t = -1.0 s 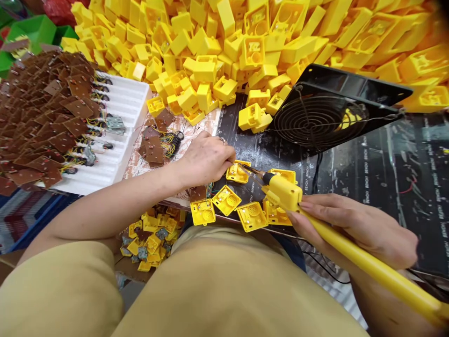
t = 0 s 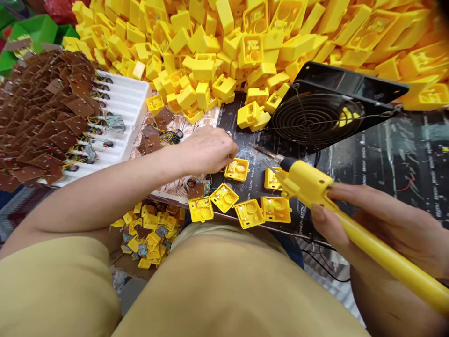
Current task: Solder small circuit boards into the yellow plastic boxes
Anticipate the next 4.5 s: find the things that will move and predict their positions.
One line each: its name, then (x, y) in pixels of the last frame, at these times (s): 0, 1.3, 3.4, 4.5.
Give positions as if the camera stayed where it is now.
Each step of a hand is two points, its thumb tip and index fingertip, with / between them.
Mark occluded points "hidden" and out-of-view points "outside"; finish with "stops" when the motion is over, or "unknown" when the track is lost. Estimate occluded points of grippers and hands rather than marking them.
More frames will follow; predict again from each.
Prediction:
yellow soldering iron: hidden (242, 157) (310, 234) (320, 216)
yellow plastic box: (249, 213) (218, 184) (240, 184) (240, 184)
yellow plastic box: (276, 209) (240, 189) (265, 189) (265, 189)
yellow plastic box: (274, 179) (237, 170) (262, 165) (262, 165)
left hand: (223, 157)/(225, 158) (153, 194)/(159, 195) (224, 186)/(224, 189) (199, 164)/(201, 166)

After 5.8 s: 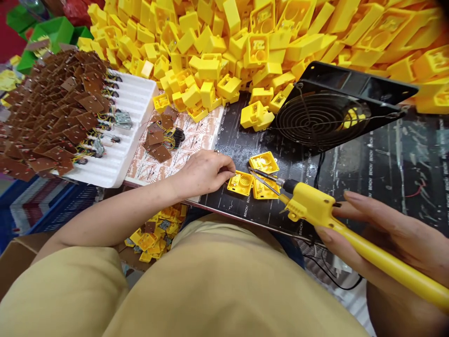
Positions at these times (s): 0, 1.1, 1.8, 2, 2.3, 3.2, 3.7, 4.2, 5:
yellow soldering iron: (331, 221) (352, 220) (258, 147) (256, 145) (258, 140) (262, 148) (269, 153) (268, 153) (273, 156)
yellow plastic box: (266, 188) (266, 188) (260, 181) (262, 198) stops
yellow plastic box: (264, 164) (264, 164) (250, 160) (248, 161) (249, 155) (249, 165) stops
small wired circuit board: hidden hidden hidden (167, 115) (164, 98) (174, 90) (192, 105) (219, 164) (219, 171)
left hand: (230, 173)/(231, 174) (230, 172)/(230, 173) (182, 129)/(179, 123) (168, 119)/(166, 119) (159, 81)/(161, 84) (173, 87)/(171, 95) (194, 84)/(198, 85) (208, 106)/(218, 103) (226, 160)/(223, 161)
right hand: (317, 220)/(332, 194) (308, 224)/(312, 183) (248, 171)/(246, 156) (245, 170)/(242, 157) (244, 166)/(243, 152) (245, 174)/(246, 156) (246, 175)/(249, 159) (246, 175)/(251, 160) (247, 176)/(253, 160)

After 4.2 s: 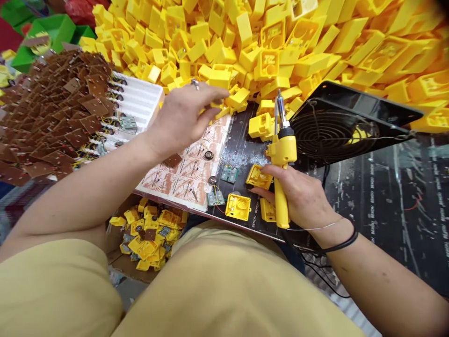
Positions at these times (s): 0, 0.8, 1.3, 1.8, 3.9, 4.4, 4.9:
yellow soldering iron: (280, 166) (285, 168) (341, 206) (341, 223) (326, 226) (324, 220) (366, 219)
left hand: (223, 117)/(230, 114) (234, 169)/(230, 170) (239, 171)/(240, 173) (243, 168)/(243, 169) (239, 173)/(239, 174) stops
right hand: (256, 186)/(262, 171) (258, 187)/(264, 172) (295, 215)/(301, 198) (318, 219)/(354, 192) (308, 229)/(326, 232) (320, 231)/(331, 217) (326, 231)/(333, 201)

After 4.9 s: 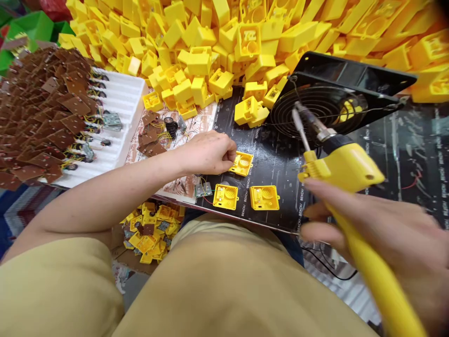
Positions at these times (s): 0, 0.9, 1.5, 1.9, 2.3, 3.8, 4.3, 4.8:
yellow soldering iron: (344, 198) (284, 184) (292, 183) (312, 194) (303, 194) hidden (326, 239) (306, 236)
yellow plastic box: (265, 198) (250, 188) (245, 183) stops
small wired circuit board: (203, 189) (203, 189) (207, 178) (204, 181) (201, 184) stops
left hand: (226, 161)/(227, 163) (180, 121)/(180, 124) (204, 173)/(210, 169) (221, 173)/(218, 172) (217, 167)/(219, 169) (230, 168)/(235, 171) (236, 168)/(234, 173) (239, 168)/(235, 173)
right hand: (306, 215)/(310, 183) (257, 204)/(257, 188) (255, 202)/(264, 187) (272, 202)/(278, 195) (271, 199)/(275, 197) unknown

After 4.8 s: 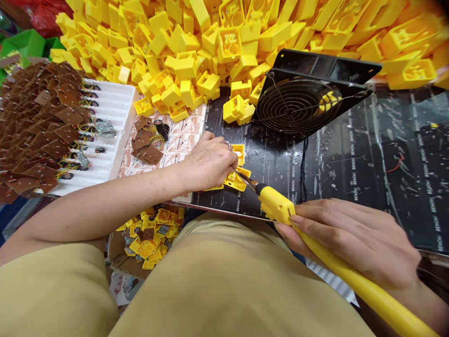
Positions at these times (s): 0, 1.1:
yellow soldering iron: (295, 223) (328, 218)
left hand: (231, 165)/(228, 170) (220, 172)/(224, 173)
right hand: (288, 223)/(304, 231) (311, 217)/(331, 189)

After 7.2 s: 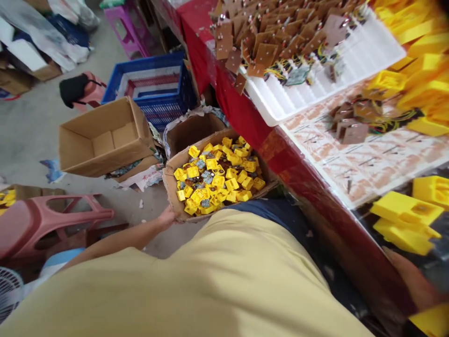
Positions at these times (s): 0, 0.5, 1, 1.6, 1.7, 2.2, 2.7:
yellow plastic box: (405, 210) (405, 210) (405, 210) (388, 208) (381, 209) (365, 210) (389, 234)
yellow plastic box: (405, 236) (405, 236) (405, 236) (425, 232) outside outside outside
left hand: (191, 209)/(190, 208) (199, 206)/(193, 208) (255, 184)/(259, 176) (388, 216)/(438, 209) (404, 219)/outside (416, 219)/(435, 217) (448, 269)/(448, 215)

